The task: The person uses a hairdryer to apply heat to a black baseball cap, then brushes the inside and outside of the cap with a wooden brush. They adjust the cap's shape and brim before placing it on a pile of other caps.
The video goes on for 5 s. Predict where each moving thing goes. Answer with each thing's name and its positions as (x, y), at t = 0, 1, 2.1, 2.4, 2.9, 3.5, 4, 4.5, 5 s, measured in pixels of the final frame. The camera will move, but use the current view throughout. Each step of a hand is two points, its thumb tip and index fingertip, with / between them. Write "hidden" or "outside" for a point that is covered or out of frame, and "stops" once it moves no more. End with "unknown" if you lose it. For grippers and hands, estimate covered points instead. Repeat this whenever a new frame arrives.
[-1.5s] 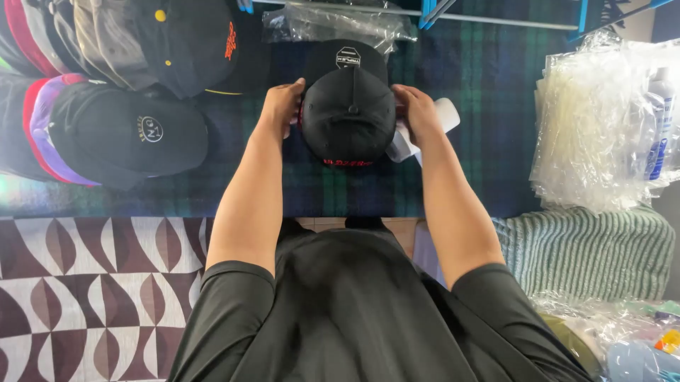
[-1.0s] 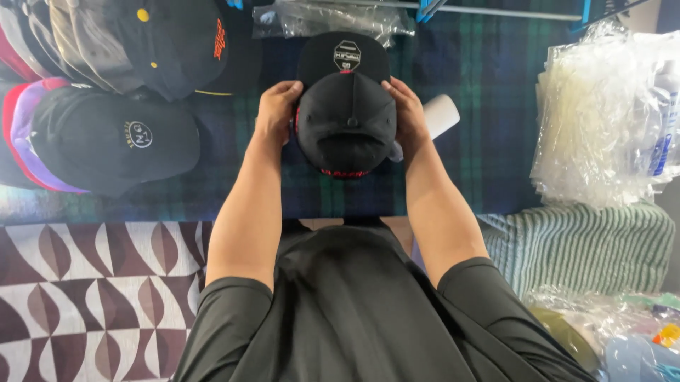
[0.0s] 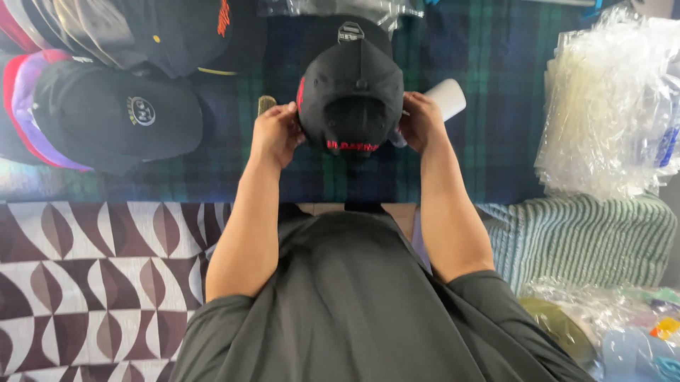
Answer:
black baseball cap with red embroidery: (350, 90) (402, 119) (343, 81) (350, 117) (349, 125) (349, 117) (348, 122) (350, 120) (352, 117)
left hand: (297, 103)/(298, 110) (334, 118)/(333, 110) (313, 151)/(304, 140) (320, 190)/(310, 176) (294, 89)/(302, 71) (315, 66)/(319, 70) (311, 67)/(320, 65) (313, 65)/(316, 49) (285, 84)/(290, 69)
right hand: (402, 94)/(397, 94) (536, 29)/(545, 70) (385, 140)/(366, 133) (382, 179)/(364, 174) (419, 96)/(412, 76) (390, 69)/(382, 65) (389, 64)/(376, 68) (414, 97)/(394, 78) (396, 123)/(409, 98)

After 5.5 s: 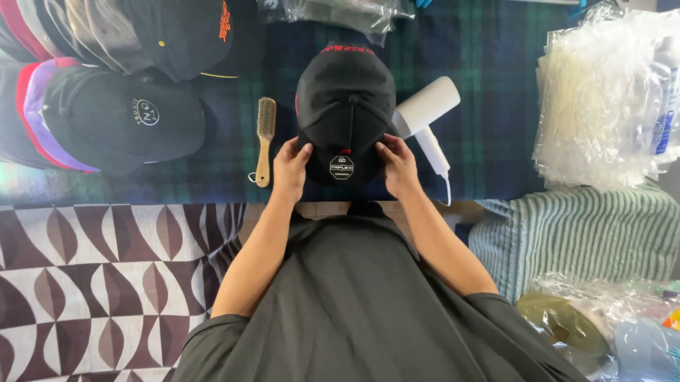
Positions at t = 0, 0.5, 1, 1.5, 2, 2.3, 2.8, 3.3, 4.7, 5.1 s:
black baseball cap with red embroidery: (344, 111) (346, 109) (341, 109) (345, 113) (345, 113) (347, 105) (346, 100) (342, 100) (341, 92) (337, 99)
white handheld dryer/steamer: (426, 108) (426, 108) (426, 108) (426, 108) (426, 108) (426, 108) (426, 108) (426, 116) (404, 177) (484, 131)
left hand: (310, 143)/(303, 136) (297, 73)/(298, 57) (336, 51)/(341, 43) (312, 71)/(316, 78) (302, 139)/(300, 133) (305, 140)/(303, 137) (298, 117)/(293, 104) (309, 160)/(312, 157) stops
right hand: (376, 142)/(382, 134) (400, 86)/(397, 72) (359, 55)/(352, 46) (371, 41)/(356, 47) (394, 126)/(391, 121) (377, 139)/(385, 124) (380, 130)/(386, 102) (417, 141)/(428, 121) (396, 186)/(411, 176) (431, 115)/(439, 115)

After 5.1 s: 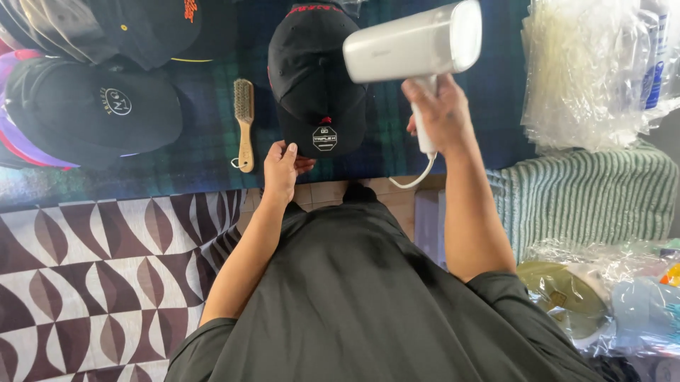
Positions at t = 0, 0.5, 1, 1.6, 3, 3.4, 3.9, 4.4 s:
white handheld dryer/steamer: (414, 47) (425, 75) (379, 149) (384, 142) (372, 141) (376, 137) (370, 135) (354, 115)
right hand: (405, 79)/(415, 80) (418, 95)/(410, 102) (389, 163)/(395, 155) (399, 147)/(396, 134) (386, 133)/(389, 129) (386, 131)/(392, 127) (386, 134)/(391, 133) (379, 146)/(386, 122)

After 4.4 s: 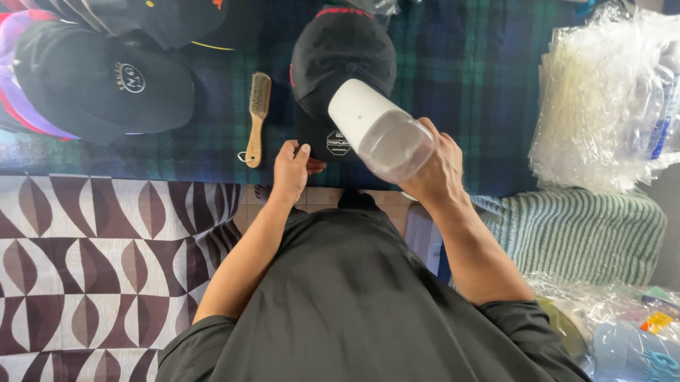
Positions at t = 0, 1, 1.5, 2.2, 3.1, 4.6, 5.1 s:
black baseball cap with red embroidery: (338, 68) (341, 74) (342, 73) (340, 73) (347, 44) (344, 79) (345, 81)
white handheld dryer/steamer: (379, 129) (285, 145) (302, 153) (317, 160) (329, 104) (240, 47) (246, 77)
left hand: (302, 146)/(306, 142) (320, 150)/(315, 156) (334, 173)/(331, 178) (351, 177)/(348, 178) (339, 146)/(304, 110) (246, 88)/(250, 84) (261, 116)/(256, 95)
right hand: (394, 161)/(405, 139) (333, 210)/(326, 174) (376, 13)/(366, 2) (377, 11)/(366, 3) (374, 12)/(370, 8) stops

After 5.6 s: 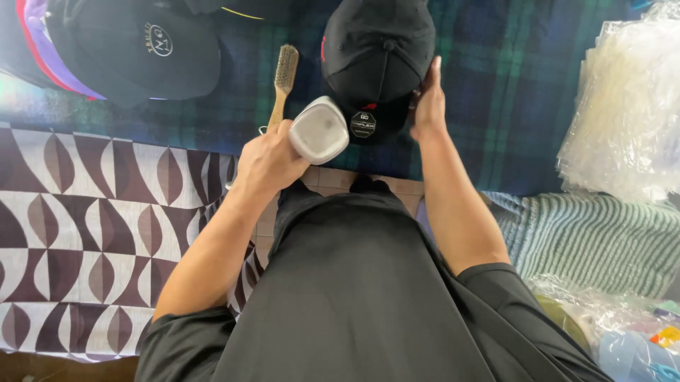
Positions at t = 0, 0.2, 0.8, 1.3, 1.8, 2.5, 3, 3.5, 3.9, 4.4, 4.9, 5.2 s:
white handheld dryer/steamer: (319, 131) (344, 133) (306, 114) (413, 134) (430, 125) (307, 129) (362, 143) (422, 133) (439, 141) (423, 134) (420, 137) (417, 139)
left hand: (302, 152)/(289, 143) (320, 146)/(306, 133) (284, 128)/(277, 106) (374, 136)/(375, 131) (397, 145)/(390, 128) (287, 146)/(279, 123) (332, 159)/(327, 141) (395, 159)/(385, 143) (388, 188)/(400, 176) (345, 4)/outside stops
right hand: (437, 58)/(405, 63) (428, 64)/(403, 58) (429, 76)/(396, 72) (447, 80)/(401, 79) (444, 105)/(396, 107) (448, 110)/(404, 105) (451, 109)/(403, 104) (397, 168)/(389, 159) (414, 156)/(410, 160) (396, 145)/(387, 152) (392, 145)/(385, 155) (390, 146)/(382, 155)

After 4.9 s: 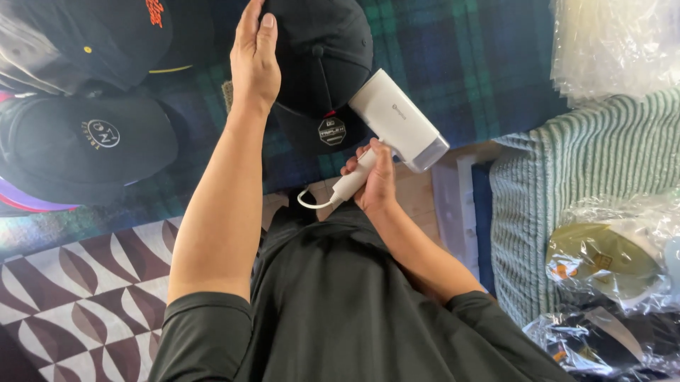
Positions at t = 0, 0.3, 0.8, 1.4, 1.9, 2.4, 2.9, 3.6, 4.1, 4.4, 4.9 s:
black baseball cap with red embroidery: (321, 64) (322, 65) (321, 61) (314, 58) (319, 56) (315, 66) (318, 61) (317, 60) (316, 57) (307, 56) (315, 56)
white handheld dryer/steamer: (397, 122) (395, 125) (388, 132) (405, 93) (393, 125) (431, 42) (393, 123) (386, 134) (388, 129) (379, 81) (397, 92)
right hand: (371, 142)/(369, 152) (369, 143)/(365, 154) (366, 152)/(362, 163) (380, 129)/(397, 102) (378, 156)/(409, 131) (417, 77)/(421, 84) (372, 147)/(370, 157) (366, 154)/(360, 165) (359, 154)/(371, 138) (362, 123)/(387, 91) (376, 124)/(400, 93)

